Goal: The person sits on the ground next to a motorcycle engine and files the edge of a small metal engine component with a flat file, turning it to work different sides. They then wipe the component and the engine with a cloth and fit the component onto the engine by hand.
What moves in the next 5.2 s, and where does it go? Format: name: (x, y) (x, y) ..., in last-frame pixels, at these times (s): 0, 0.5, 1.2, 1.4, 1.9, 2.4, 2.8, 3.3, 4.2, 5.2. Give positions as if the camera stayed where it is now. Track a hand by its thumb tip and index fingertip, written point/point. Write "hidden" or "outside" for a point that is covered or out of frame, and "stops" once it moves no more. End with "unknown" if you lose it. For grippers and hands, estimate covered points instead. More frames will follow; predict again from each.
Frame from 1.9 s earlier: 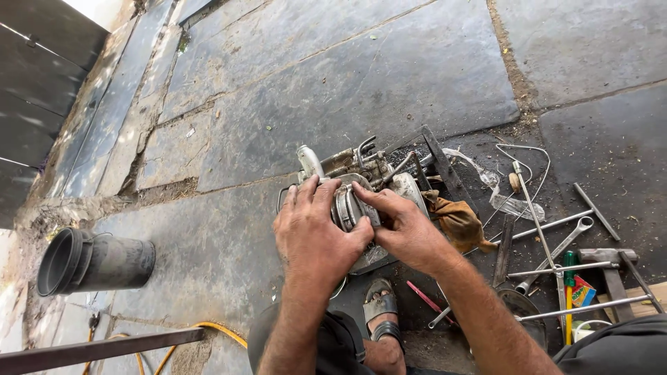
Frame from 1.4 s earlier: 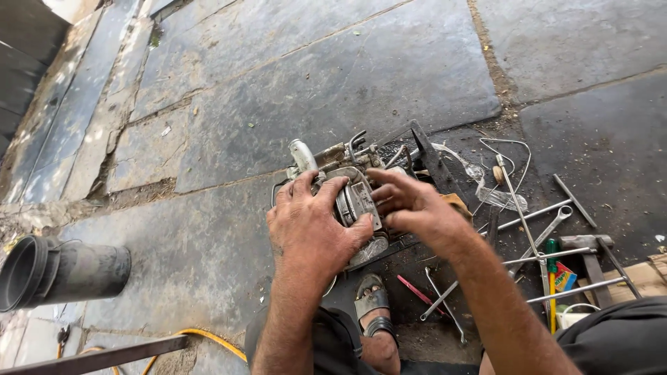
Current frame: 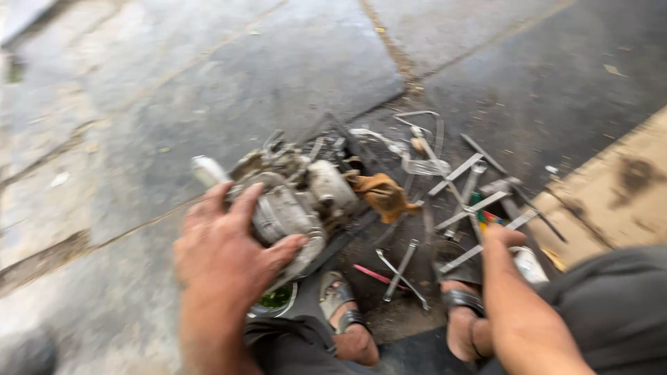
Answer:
large steel T-handle socket wrench: (502, 230) (444, 102) (336, 149) (334, 151) (340, 161) (365, 183) (366, 196) (372, 195) (347, 165) (369, 187)
left hand: (300, 242)/(254, 182) (302, 244)/(256, 184) (303, 240)/(260, 183) (303, 239)/(257, 183) (301, 238)/(246, 180) (305, 245)/(262, 180) (302, 256)/(264, 182) (301, 259)/(264, 182) (305, 238)/(246, 172) (298, 249)/(260, 185)
right hand: (502, 223)/(513, 236) (433, 137)/(438, 114) (352, 185)/(348, 158) (350, 187)/(347, 160) (361, 186)/(359, 160) (377, 216)/(374, 187) (380, 228)/(378, 199) (379, 230)/(379, 202) (362, 202)/(361, 171) (378, 225)/(376, 197)

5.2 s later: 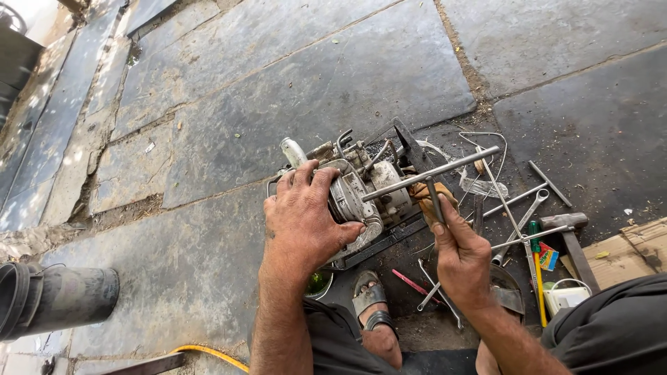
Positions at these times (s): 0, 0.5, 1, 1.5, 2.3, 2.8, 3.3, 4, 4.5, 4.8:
large steel T-handle socket wrench: (431, 189) (427, 184) (407, 147) (428, 153) (423, 180) (417, 174) (405, 154) (411, 175) (409, 178) (407, 166)
left hand: (358, 234)/(333, 170) (358, 244)/(330, 163) (370, 236)/(321, 147) (357, 228)/(336, 168) stops
right hand: (433, 228)/(437, 200) (432, 224)/(431, 197) (411, 189)/(411, 161) (429, 192)/(431, 163) (427, 216)/(428, 191) (423, 210)/(425, 184) (415, 188)/(417, 163) (421, 209)/(424, 183) (420, 215)/(426, 185) (416, 204)/(418, 175)

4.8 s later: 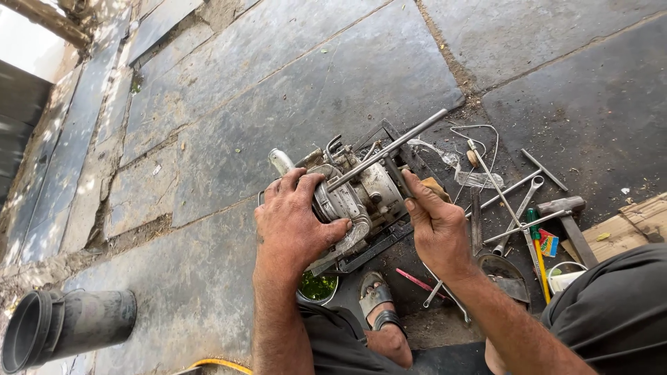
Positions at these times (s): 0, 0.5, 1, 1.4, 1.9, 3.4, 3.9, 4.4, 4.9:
large steel T-handle socket wrench: (392, 167) (409, 186) (431, 168) (400, 161) (402, 161) (413, 162) (416, 162) (417, 177) (410, 183)
right hand: (404, 203)/(403, 174) (421, 219)/(420, 198) (432, 207)/(433, 179) (409, 192)/(410, 166) (412, 197)/(411, 172) (427, 198)/(427, 173) (421, 202)/(423, 174) (425, 216)/(425, 188) (420, 221)/(420, 194)

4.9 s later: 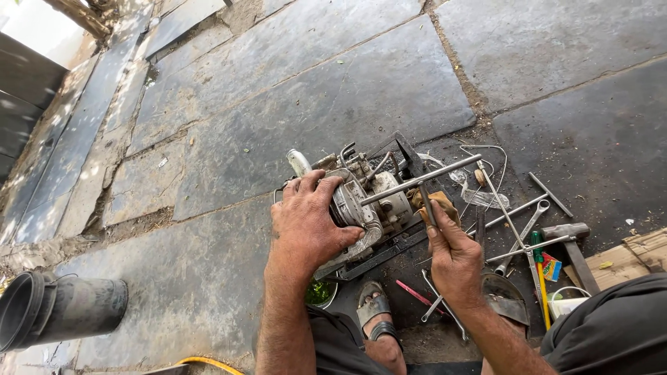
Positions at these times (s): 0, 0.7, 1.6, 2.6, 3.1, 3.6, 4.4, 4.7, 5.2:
large steel T-handle socket wrench: (423, 193) (423, 209) (511, 251) hidden (612, 232) (618, 253) (601, 248) stops
left hand: (358, 237)/(339, 175) (359, 253)/(341, 174) (375, 225)/(342, 180) (376, 217)/(355, 183) (325, 199)/(318, 164) (363, 231)/(342, 192) (353, 232)/(358, 206) (354, 231)/(355, 201) (336, 239)/(337, 190)
right hand: (429, 231)/(431, 204) (433, 245)/(435, 219) (518, 212)/(531, 194) unknown

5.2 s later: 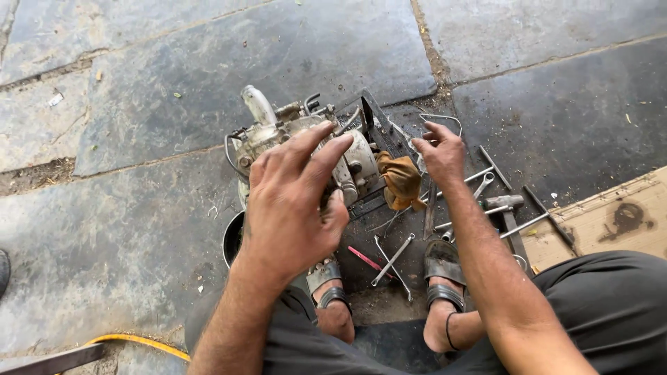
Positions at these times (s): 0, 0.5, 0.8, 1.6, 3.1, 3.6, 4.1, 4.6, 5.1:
small dark bolt: hidden hidden (395, 118) (328, 133) (329, 126) (327, 127) (328, 127) (321, 131) (327, 129)
left hand: (328, 196)/(339, 142) (233, 154)/(249, 163) (251, 137)/(248, 143) (273, 133)/(257, 121) (265, 130)/(249, 118) stops
right hand: (421, 138)/(430, 125) (392, 140)/(399, 121) (394, 120)/(393, 116) (336, 134)/(329, 126) (334, 131)/(332, 122) (330, 124)/(330, 121) (335, 128)/(332, 124) (323, 127)/(329, 131) (331, 130)/(328, 126)

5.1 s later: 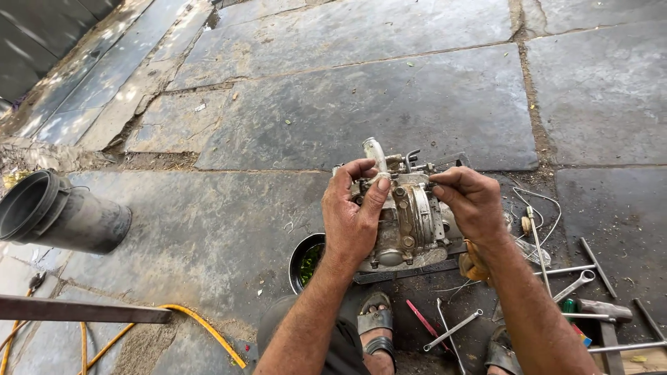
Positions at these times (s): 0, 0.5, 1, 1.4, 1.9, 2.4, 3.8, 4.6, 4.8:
small dark bolt: hidden hidden hidden hidden hidden hidden hidden (515, 193) (529, 192)
right hand: (434, 189)/(432, 183) (436, 191)/(436, 186) (432, 187)/(436, 190) (432, 190)/(433, 189) (431, 185)/(436, 193) (434, 181)/(443, 189) (506, 167)/(505, 158) (521, 194)/(516, 185) (537, 192)/(532, 177)

